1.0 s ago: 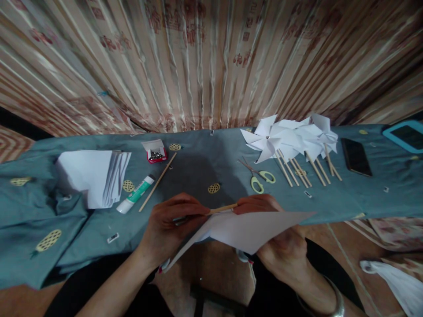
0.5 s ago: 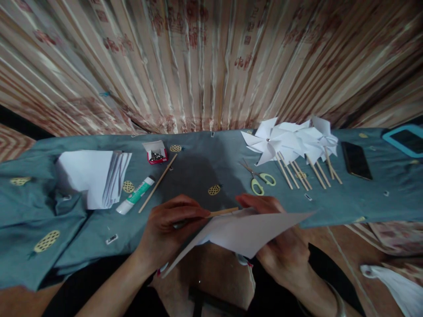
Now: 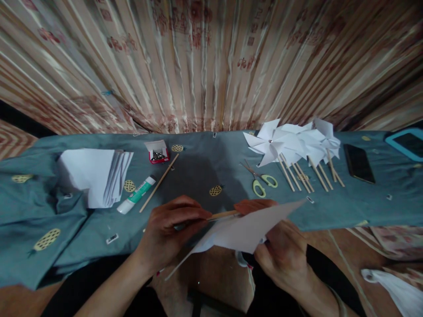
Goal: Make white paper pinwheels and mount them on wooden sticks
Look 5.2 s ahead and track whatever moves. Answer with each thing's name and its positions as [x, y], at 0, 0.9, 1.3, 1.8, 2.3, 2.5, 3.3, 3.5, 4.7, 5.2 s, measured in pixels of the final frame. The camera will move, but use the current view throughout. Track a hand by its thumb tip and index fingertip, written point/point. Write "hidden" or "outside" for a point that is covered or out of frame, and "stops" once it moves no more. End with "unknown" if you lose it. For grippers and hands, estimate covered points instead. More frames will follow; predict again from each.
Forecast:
white paper pinwheel: [228, 233] [220, 215] [219, 211] [214, 205] [210, 200] [209, 199] [212, 222] [213, 227] [211, 238] [208, 235]
wooden stick: [213, 217] [187, 218] [184, 213] [162, 200] [149, 196] [146, 198] [140, 202] [139, 203] [136, 211] [134, 215]
left hand: [207, 218]/[214, 219] [205, 222]/[218, 213] [216, 234]/[216, 208] [214, 209]/[210, 199] [208, 203]/[203, 198] [207, 203]/[201, 200] [202, 211]/[201, 201] [197, 215]/[200, 203] [184, 219]/[203, 214] [182, 222]/[205, 215]
right hand: [252, 226]/[238, 213] [239, 214]/[233, 206] [237, 212]/[233, 204] [230, 208]/[224, 202] [222, 205]/[217, 200] [220, 206]/[214, 201] [226, 216]/[214, 202] [228, 222]/[216, 203] [228, 219]/[216, 206] unknown

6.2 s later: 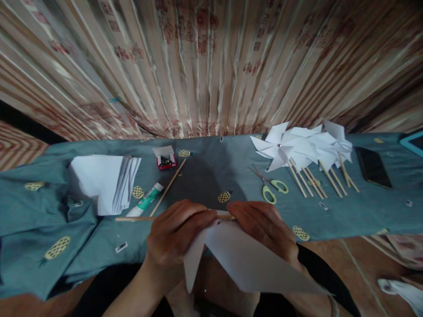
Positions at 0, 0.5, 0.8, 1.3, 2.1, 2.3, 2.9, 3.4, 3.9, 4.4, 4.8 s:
white paper pinwheel: [231, 247] [233, 243] [234, 239] [247, 233] [243, 241] [243, 242] [251, 234] [257, 255] [253, 248] [256, 253] [257, 254]
wooden stick: [159, 218] [164, 215] [169, 215] [202, 219] [204, 216] [204, 215] [237, 217] [238, 227] [238, 225] [237, 227] [236, 229]
left hand: [214, 227]/[218, 218] [217, 222]/[219, 215] [218, 223]/[222, 215] [222, 233]/[231, 210] [210, 227]/[229, 212] [212, 227]/[229, 211] [212, 236]/[241, 220] [210, 240]/[239, 228] [216, 239]/[240, 225] [216, 240]/[234, 225] [216, 244]/[232, 226]
right hand: [239, 232]/[229, 210] [240, 231]/[233, 206] [241, 227]/[236, 203] [250, 228]/[248, 196] [246, 227]/[240, 213] [244, 227]/[240, 216] [250, 231]/[239, 223] [255, 238]/[243, 234] [261, 242]/[246, 233] [259, 247]/[244, 236] [249, 237]/[245, 242]

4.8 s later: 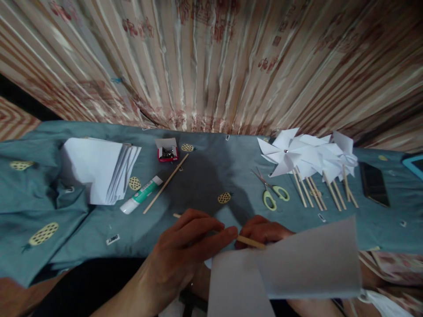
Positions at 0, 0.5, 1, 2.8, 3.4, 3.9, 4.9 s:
white paper pinwheel: [264, 271] [259, 263] [239, 205] hidden [263, 277] [246, 259] [244, 222]
wooden stick: [241, 239] [241, 233] [204, 259] [231, 239] [230, 243] hidden hidden
left hand: [218, 252]/[237, 235] [214, 244]/[236, 229] [226, 236]/[233, 227] [214, 236]/[233, 239] [212, 239]/[231, 242] [216, 239]/[231, 244] [223, 234]/[230, 234]
right hand: [257, 251]/[251, 255] [264, 251]/[247, 242] [246, 208]/[237, 208] unknown

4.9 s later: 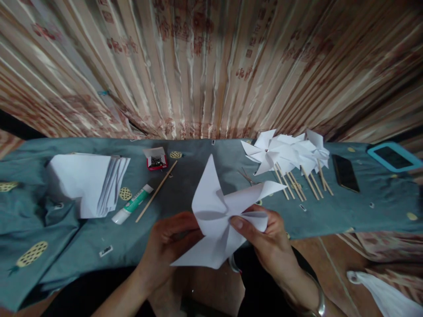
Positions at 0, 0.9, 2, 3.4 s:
white paper pinwheel: [226, 217] [226, 203] [212, 185] [212, 165]
left hand: [208, 230]/[215, 229] [209, 234]/[213, 230] [199, 217]/[195, 207] [199, 198]/[197, 191]
right hand: [231, 221]/[230, 225] [228, 208]/[229, 205] [232, 200]/[228, 191] [224, 182]/[227, 190]

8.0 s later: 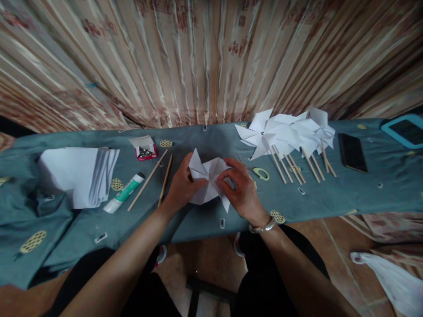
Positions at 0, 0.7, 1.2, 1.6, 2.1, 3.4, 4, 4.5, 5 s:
left hand: [208, 182]/[195, 153] [209, 182]/[202, 166] [211, 184]/[203, 165] [211, 184]/[200, 162] [212, 187]/[202, 163] [212, 187]/[202, 164] [212, 186]/[203, 164] stops
right hand: [221, 180]/[218, 181] [217, 186]/[215, 186] [216, 187]/[214, 186] stops

